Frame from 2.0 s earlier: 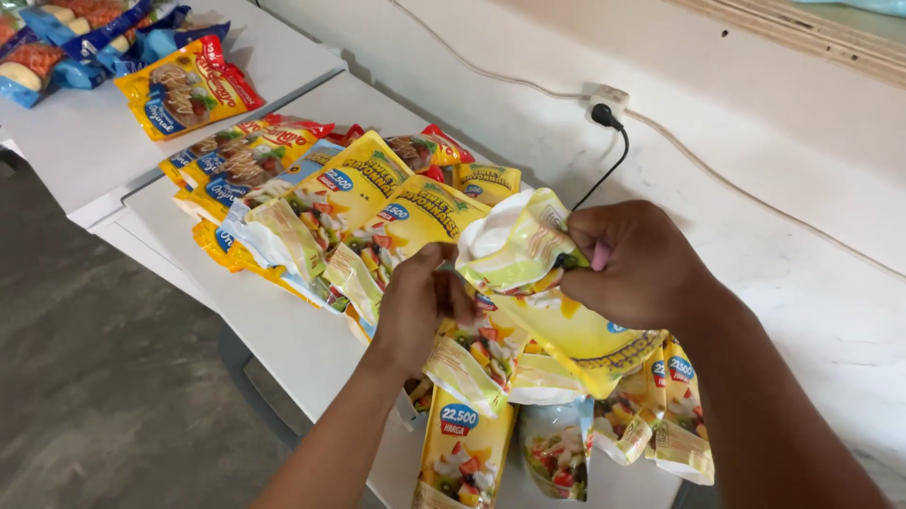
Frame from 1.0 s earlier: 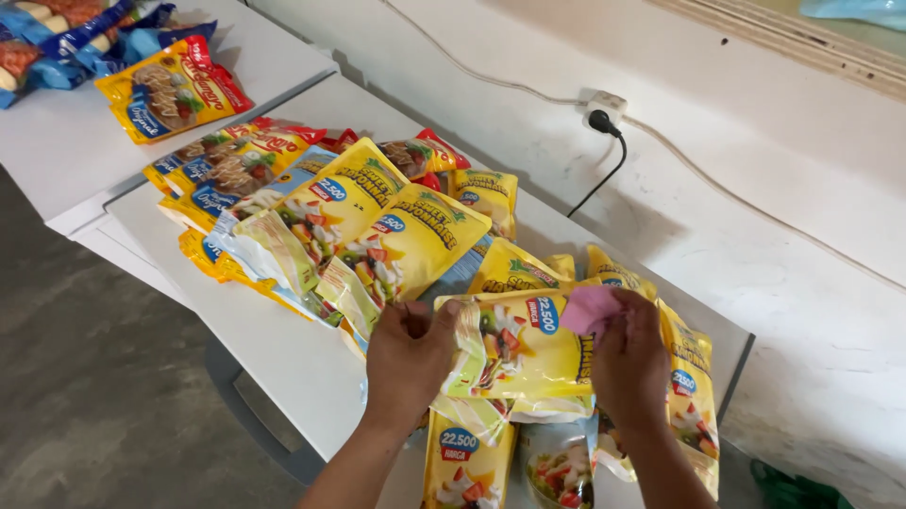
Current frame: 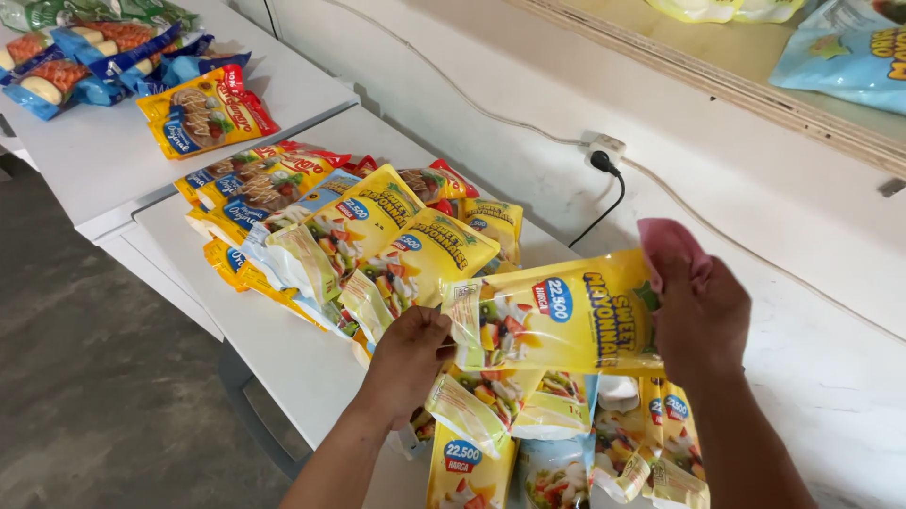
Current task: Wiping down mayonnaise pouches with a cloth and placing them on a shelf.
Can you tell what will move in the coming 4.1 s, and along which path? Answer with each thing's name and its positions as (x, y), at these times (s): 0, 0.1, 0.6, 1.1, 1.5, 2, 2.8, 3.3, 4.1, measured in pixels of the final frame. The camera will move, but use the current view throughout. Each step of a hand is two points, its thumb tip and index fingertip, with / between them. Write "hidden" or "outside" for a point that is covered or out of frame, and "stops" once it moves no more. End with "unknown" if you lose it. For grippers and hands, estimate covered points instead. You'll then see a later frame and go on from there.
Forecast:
pink cloth: (671, 250) (685, 227) (611, 247) (442, 309) (556, 291) (547, 295) (407, 340) (524, 329) (479, 391)
yellow sweet mayonnaise pouch: (555, 317) (572, 305) (531, 333) (535, 342) (507, 347) (502, 346) (528, 341) (495, 337) (502, 340)
left hand: (444, 320)/(449, 329) (450, 317)/(455, 327) (417, 298)/(427, 335) (428, 320)/(451, 333) (425, 317)/(442, 326) (424, 322)/(440, 326) (430, 334)/(445, 341) (441, 319)/(434, 323) (425, 327)/(435, 335)
right hand: (662, 261)/(657, 281) (688, 234)/(691, 249) (618, 254)/(634, 255) (453, 327)/(450, 314) (556, 284)/(555, 278) (567, 298)/(565, 290) (454, 328)/(446, 314) (540, 338)/(541, 324) (499, 395)/(495, 383)

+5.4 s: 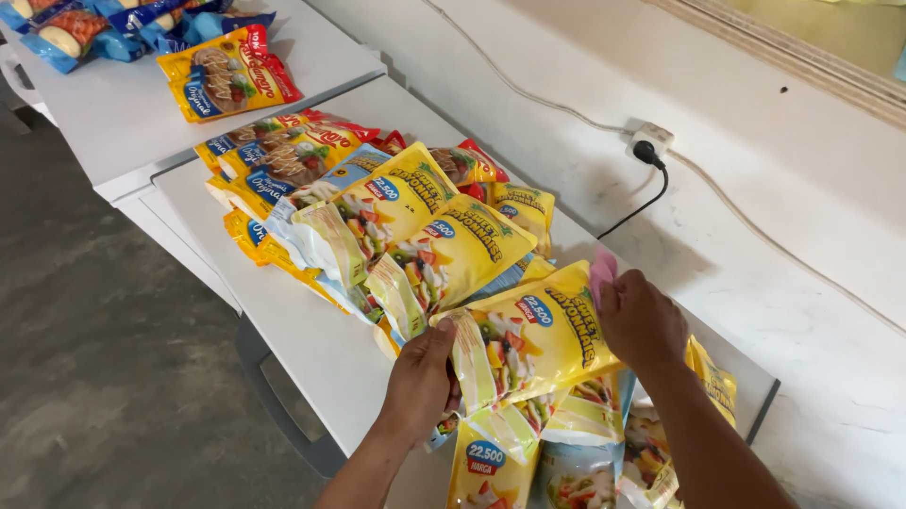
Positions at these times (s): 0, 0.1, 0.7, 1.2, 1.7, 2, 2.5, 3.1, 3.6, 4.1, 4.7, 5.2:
pink cloth: (603, 274) (547, 288) (464, 348) (436, 336) (562, 304) (618, 286) (620, 296) (461, 352) (584, 307) (502, 336) (563, 286) (637, 335)
yellow sweet mayonnaise pouch: (529, 338) (522, 347) (548, 327) (541, 325) (527, 332) (530, 335) (537, 344) (582, 378) (521, 369) (518, 373) (525, 365) (533, 353)
left hand: (446, 321)/(464, 357) (448, 321)/(465, 361) (450, 325)/(474, 347) (456, 342)/(467, 365) (447, 320)/(457, 353) (478, 410)/(461, 387) (477, 395)/(466, 393) (455, 340)/(470, 355) (436, 337)/(456, 364) (445, 330)/(459, 352) (437, 319)/(460, 339) (443, 319)/(457, 337)
right hand: (587, 287)/(599, 290) (547, 304)/(555, 300) (494, 327)/(498, 304) (488, 324)/(489, 309) (589, 306)/(599, 296) (629, 304)/(644, 298) (636, 298)/(630, 291) (504, 348)/(495, 321) (572, 340)/(591, 346) (504, 336)/(497, 319) (552, 306)/(556, 289) (621, 353)/(636, 355)

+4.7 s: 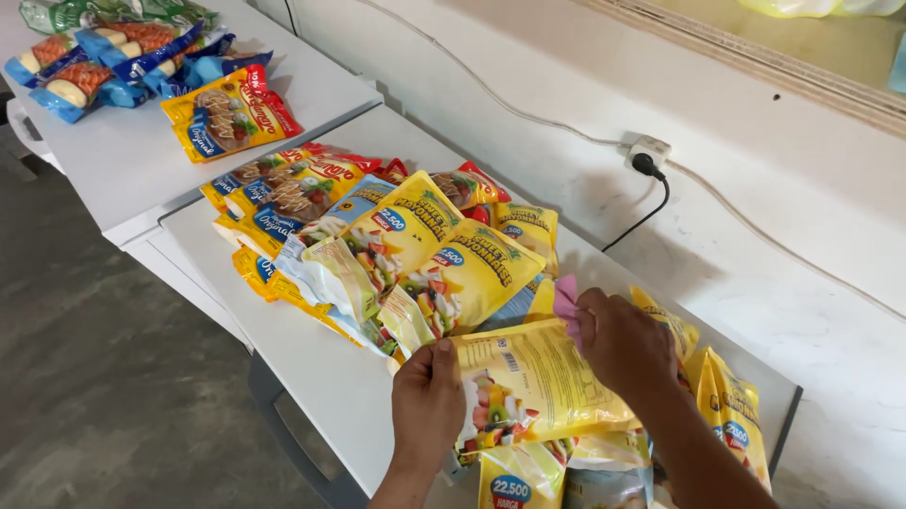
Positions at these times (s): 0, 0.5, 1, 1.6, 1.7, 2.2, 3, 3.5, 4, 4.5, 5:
pink cloth: (568, 303) (644, 347) (627, 359) (503, 364) (505, 384) (491, 341) hidden hidden outside hidden hidden
yellow sweet mayonnaise pouch: (535, 383) (542, 372) (544, 362) (546, 345) (547, 345) (537, 352) (693, 395) outside outside hidden hidden
left hand: (445, 342)/(469, 361) (451, 342)/(465, 359) (470, 342)/(475, 370) (463, 355)/(478, 382) (465, 362)/(483, 386) (452, 363)/(473, 403) (629, 481)/(650, 464) unknown
right hand: (559, 322)/(561, 305) (630, 366)/(645, 367) (599, 369)/(607, 367) (525, 376)/(525, 353) (520, 382)/(524, 376) (529, 355)/(512, 338) (814, 347)/(703, 319) outside unknown

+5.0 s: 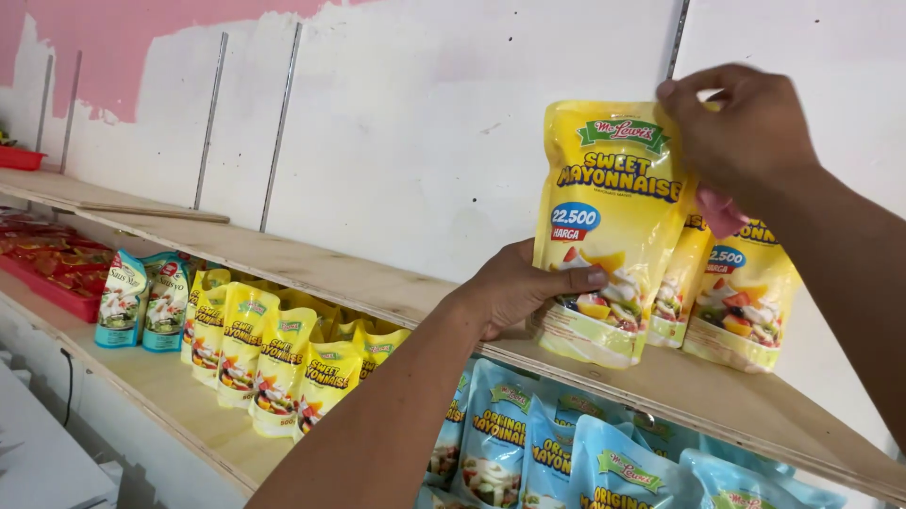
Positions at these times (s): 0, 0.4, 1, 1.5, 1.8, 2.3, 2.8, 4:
pink cloth: (721, 211) (637, 127) (501, 240) (494, 263) (494, 264) (494, 262) (496, 266) (501, 269)
yellow sweet mayonnaise pouch: (612, 233) (615, 252) (605, 235) (593, 232) (588, 233) stops
left hand: (600, 278)/(600, 263) (606, 267)/(548, 198) (542, 250)/(504, 243) (483, 306)/(463, 284) (483, 304)/(467, 285) (486, 302)/(471, 290) (486, 304)/(474, 293) (484, 310)/(481, 298)
right hand: (689, 89)/(693, 96) (638, 140)/(675, 55) (584, 288)/(623, 282) (574, 274)/(592, 284) (568, 269)/(588, 284) (561, 311)/(530, 257) (571, 315)/(533, 279) (565, 316)/(537, 276)

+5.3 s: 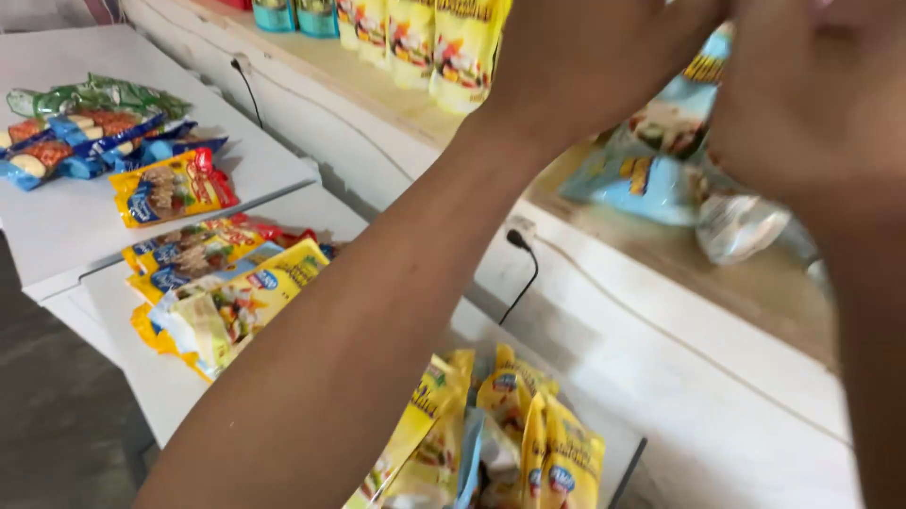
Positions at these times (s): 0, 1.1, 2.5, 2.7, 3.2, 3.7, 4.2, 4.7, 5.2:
pink cloth: (838, 9) (473, 369) (351, 451) (459, 443) (442, 471) (440, 405) (400, 378) (358, 392) (344, 447)
yellow sweet mayonnaise pouch: (411, 431) (361, 425) (402, 457) (375, 450) (366, 443) (369, 433) (338, 425) (321, 412) (351, 399)
left hand: (673, 44)/(643, 24) (298, 442)/(313, 447) (331, 418)/(329, 421) (327, 415)/(333, 424) (324, 413)/(326, 431) (318, 426)/(327, 444) (301, 430)/(322, 445) (292, 396)/(313, 397) (315, 396)/(318, 409)
right hand: (696, 56)/(669, 30) (463, 390)/(472, 368) (368, 467)/(354, 424) (447, 449)/(453, 429) (431, 469)/(432, 452) (427, 417)/(433, 401) (394, 395)/(391, 370) (373, 396)/(379, 381) (355, 454)/(348, 425)

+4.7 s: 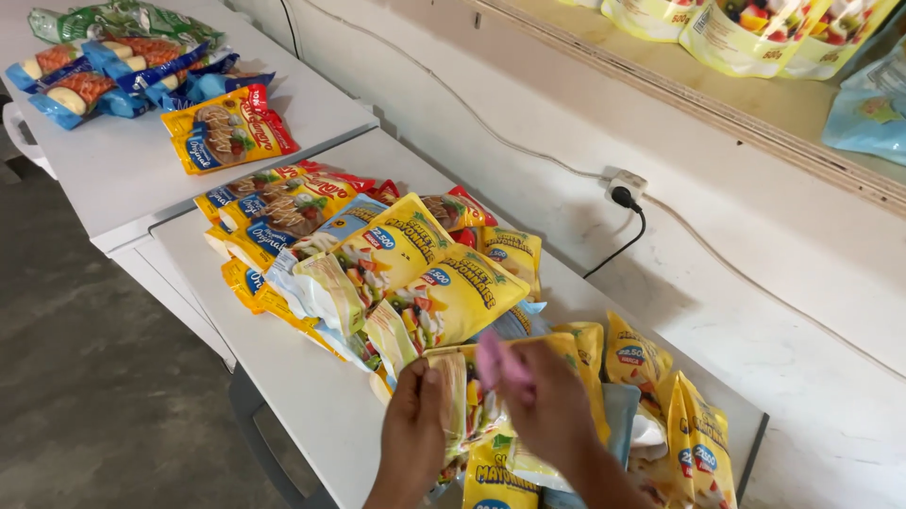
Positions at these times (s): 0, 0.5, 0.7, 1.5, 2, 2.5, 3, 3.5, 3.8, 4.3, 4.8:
pink cloth: (501, 366) (506, 428) (582, 390) (536, 343) (491, 376) (503, 379) (603, 352) (690, 343) (494, 372) (518, 393) (488, 392)
yellow sweet mayonnaise pouch: (495, 393) (521, 378) (511, 388) (499, 405) (504, 402) (512, 417) (526, 392) (526, 367) (525, 357) (487, 387) (523, 365)
left hand: (429, 372)/(445, 371) (451, 370)/(449, 384) (447, 369)/(449, 386) (437, 398)/(456, 431) (437, 407)/(448, 438) (456, 409)/(458, 446) (472, 456)/(450, 410) (473, 367)/(471, 390) (442, 393)/(456, 396) (453, 397)/(466, 398) (432, 401)/(453, 405)
right hand: (519, 371)/(526, 354) (516, 435)/(509, 405) (571, 400)/(572, 374) (532, 385)/(517, 352) (518, 403)/(501, 382) (535, 407)/(517, 373) (650, 379)/(640, 352) (745, 350)/(728, 331) (497, 378)/(508, 348) (523, 352)/(516, 335) (482, 432)/(460, 395)

